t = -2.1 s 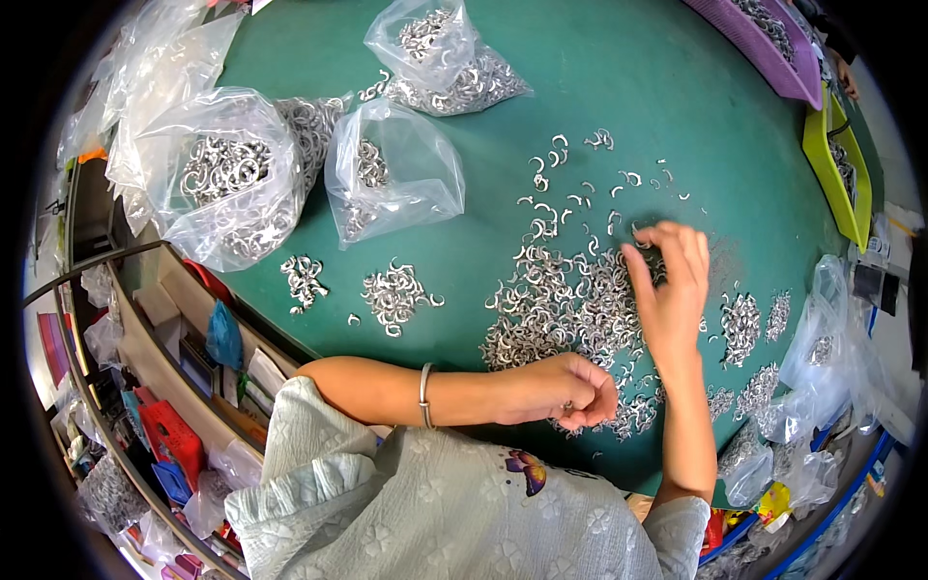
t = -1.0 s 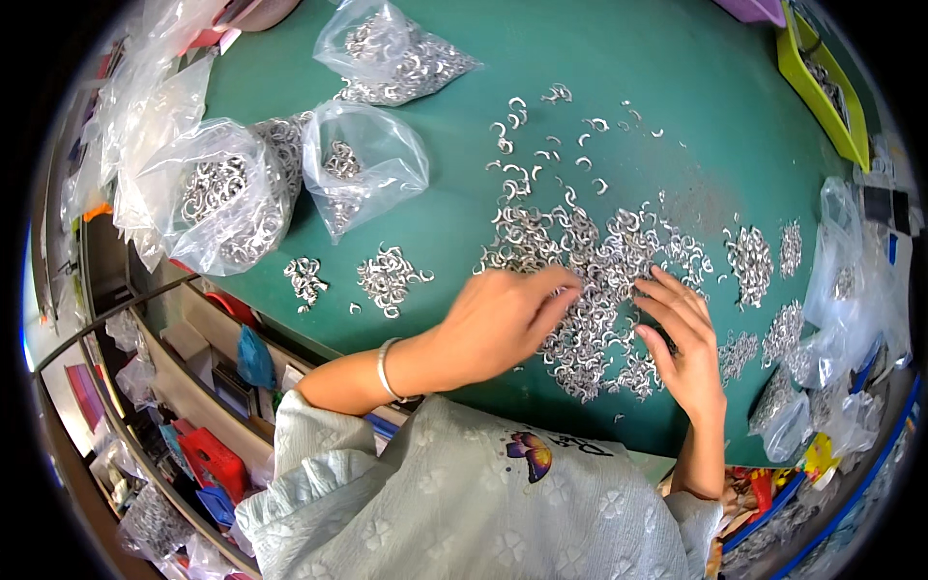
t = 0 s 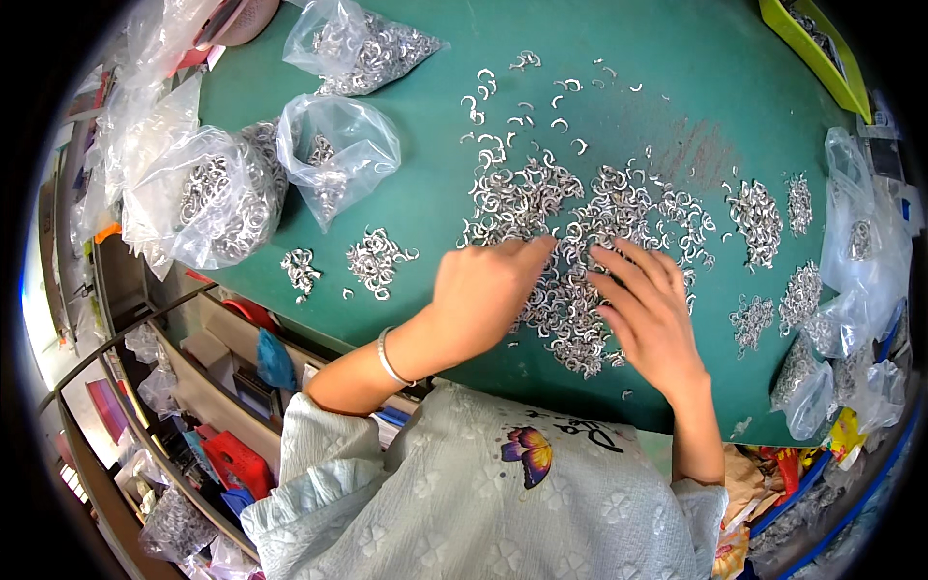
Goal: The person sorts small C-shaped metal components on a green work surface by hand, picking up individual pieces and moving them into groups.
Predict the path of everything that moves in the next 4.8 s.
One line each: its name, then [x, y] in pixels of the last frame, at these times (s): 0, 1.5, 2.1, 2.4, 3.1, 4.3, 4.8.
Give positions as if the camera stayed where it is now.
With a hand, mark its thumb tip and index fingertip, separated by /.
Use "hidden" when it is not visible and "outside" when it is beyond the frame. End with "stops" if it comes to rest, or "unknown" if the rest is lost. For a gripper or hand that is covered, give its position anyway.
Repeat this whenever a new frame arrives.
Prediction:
left hand: [538, 263]/[546, 243] [501, 310]/[499, 292] [520, 312]/[530, 298] [506, 299]/[514, 284] [523, 327]/[533, 312] [534, 343]/[543, 325] [550, 335]/[551, 325]
right hand: [607, 312]/[597, 280] [611, 344]/[609, 327] [606, 254]/[618, 248] [618, 252]/[624, 250] [659, 315]/[658, 309] [603, 345]/[606, 334] [658, 343]/[665, 333]

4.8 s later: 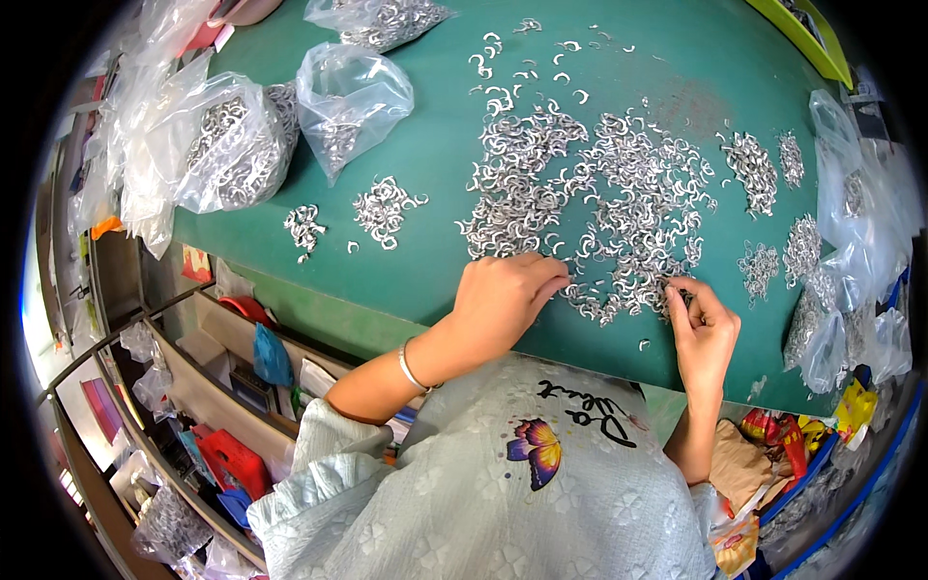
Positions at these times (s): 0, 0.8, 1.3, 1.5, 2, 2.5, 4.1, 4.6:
left hand: [561, 283]/[562, 272] [553, 260]/[553, 258] [548, 248]/[571, 239] [571, 236]/[590, 241] [616, 216]/[629, 217] [659, 184]/[662, 167] [617, 171]/[639, 173] [629, 184]/[652, 193]
right hand: [670, 292]/[676, 281] [660, 293]/[674, 263] [674, 309]/[682, 286] [696, 293]/[692, 290] [659, 234]/[664, 198] [694, 222]/[696, 211] [670, 179]/[669, 166] [654, 207]/[656, 199]

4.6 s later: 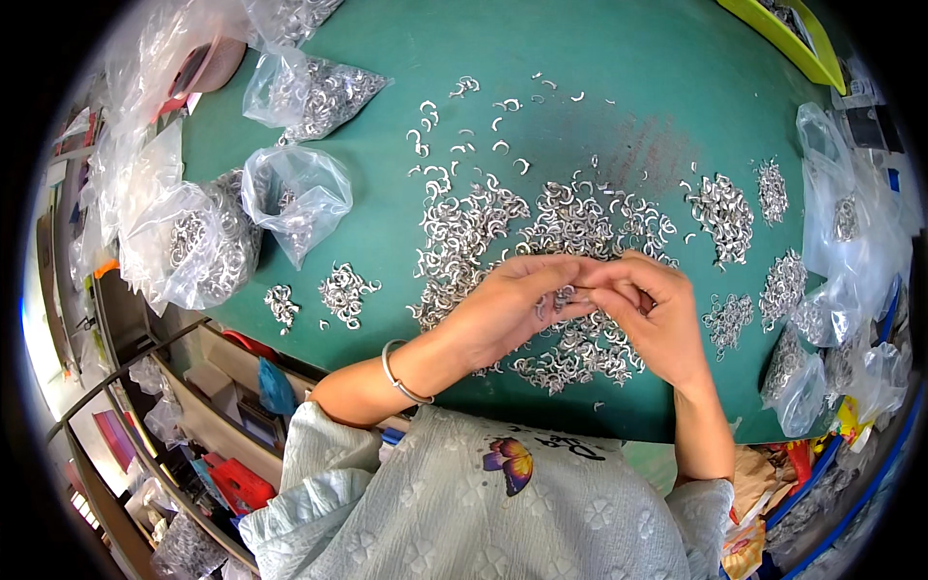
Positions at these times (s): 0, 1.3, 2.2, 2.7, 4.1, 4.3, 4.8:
left hand: [573, 261]/[602, 264] [572, 178]/[575, 210] [481, 108]/[477, 111] [523, 239]/[516, 220] [500, 277]/[503, 247] [515, 313]/[524, 279] [503, 302]/[503, 256]
right hand: [603, 278]/[605, 271] [610, 170]/[616, 156] [587, 213]/[587, 198] [595, 251]/[595, 230] [592, 310]/[573, 271] [586, 298]/[569, 259] [597, 313]/[570, 275]

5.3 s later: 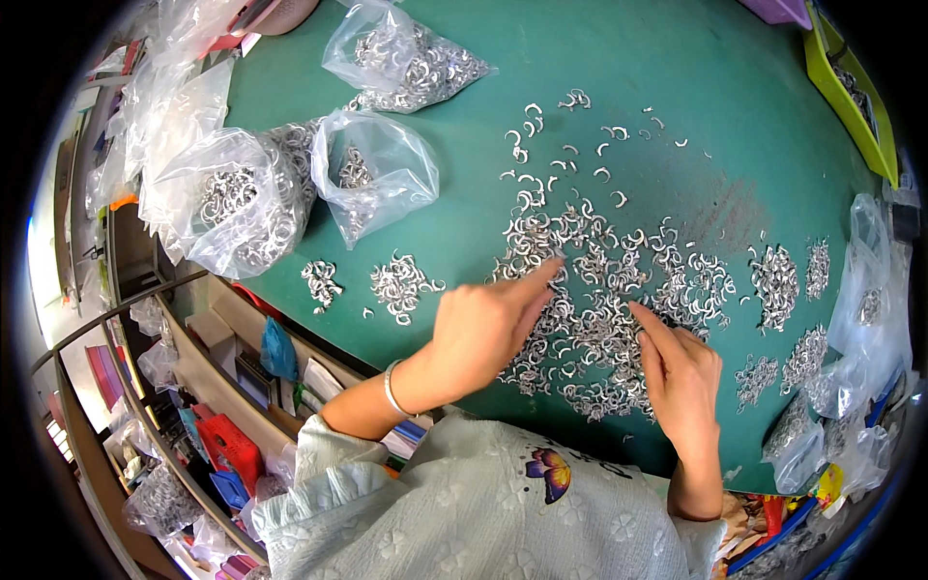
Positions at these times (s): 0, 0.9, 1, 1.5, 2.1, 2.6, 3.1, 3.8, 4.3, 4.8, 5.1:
small C-shaped metal piece: hidden [543, 281] [545, 289] [572, 332] [583, 392] [582, 427] [583, 439] [577, 423] [575, 423] [578, 424] [583, 428]
left hand: [541, 299]/[553, 264] [526, 287]/[525, 275] [532, 300]/[532, 286] [548, 335]/[559, 318] [566, 394]/[570, 379] [568, 428]/[573, 417] [567, 442]/[573, 432] [563, 429]/[563, 420] [566, 425]/[571, 414] stops
right hand: [646, 341]/[638, 313] [580, 283]/[588, 273] [584, 297]/[587, 287] [581, 346]/[572, 322] [588, 403]/[585, 385] [586, 436]/[589, 421] [586, 448]/[586, 434] [624, 456]/[629, 384] [595, 450]/[609, 402] [595, 442]/[603, 414] [592, 444]/[595, 420]

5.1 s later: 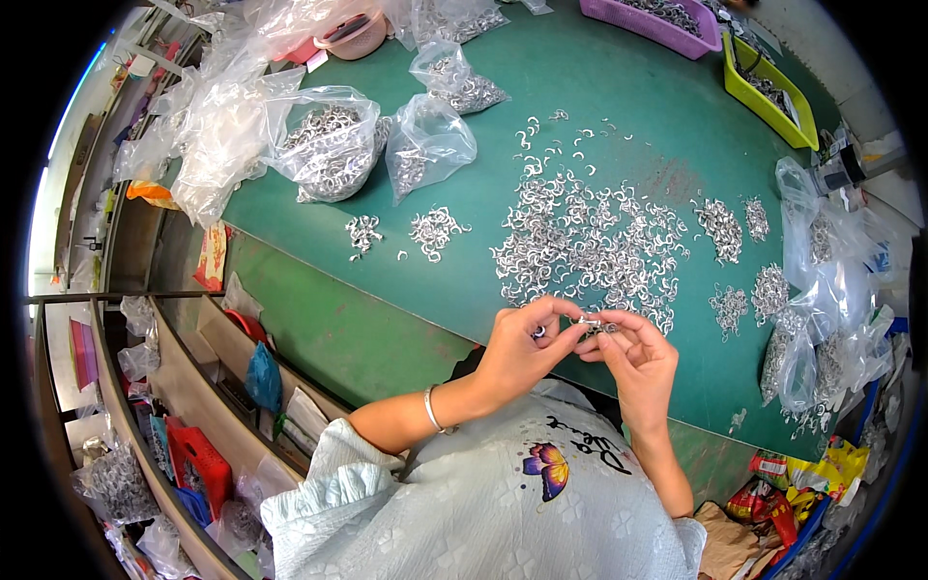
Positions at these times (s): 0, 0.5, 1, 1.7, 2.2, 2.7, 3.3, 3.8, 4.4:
small C-shaped metal piece: [590, 323] [597, 329] [598, 332] [600, 336] [599, 331] [595, 324] [622, 320] [622, 316] [609, 313]
left hand: [576, 327]/[578, 315] [584, 335]/[583, 323] [585, 340]/[586, 326] [589, 347]/[589, 331] [586, 340]/[589, 324] [584, 331]/[587, 316] [606, 331]/[616, 309] [607, 320]/[610, 307] [600, 312]/[603, 308]
right hand: [601, 336]/[599, 312] [600, 335]/[595, 316] [602, 335]/[595, 319] [605, 337]/[597, 325] [601, 337]/[596, 322] [603, 331]/[596, 315] [628, 330]/[624, 310] [621, 326]/[617, 307] [616, 324]/[613, 308]

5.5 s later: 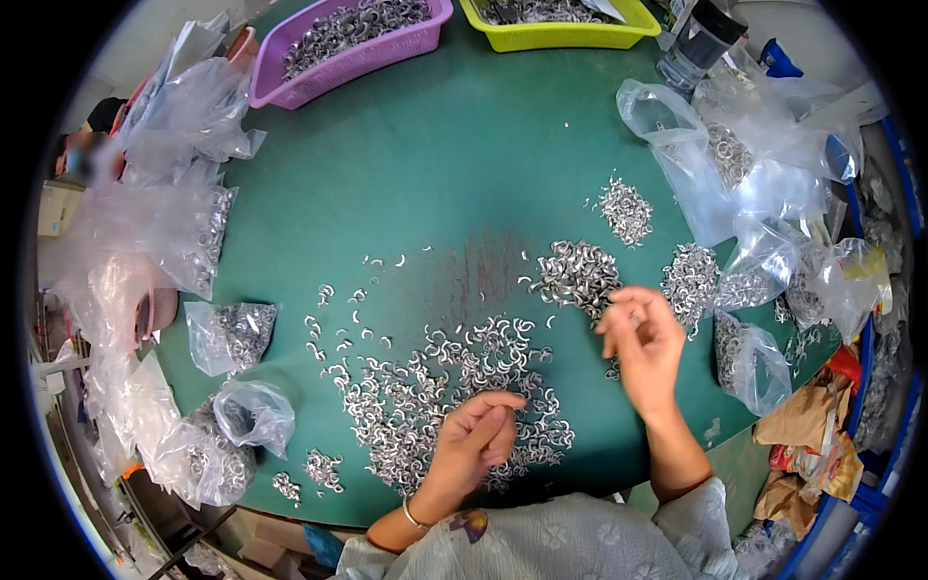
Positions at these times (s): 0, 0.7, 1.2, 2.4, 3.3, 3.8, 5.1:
small C-shaped metal piece: hidden [527, 423] [536, 435] [557, 470] [520, 430] hidden [321, 492]
left hand: [501, 410]/[523, 401] [517, 425]/[530, 405] [524, 434]/[536, 428] [543, 469]/[545, 467] [500, 420]/[517, 426] [429, 444]/[444, 441] [323, 490]/[337, 486]
right hand: [600, 317]/[604, 301] [522, 434]/[521, 413] [522, 449]/[520, 413] [531, 393]/[523, 378] [501, 338]/[495, 331] [550, 390]/[539, 387] [505, 483]/[492, 477]

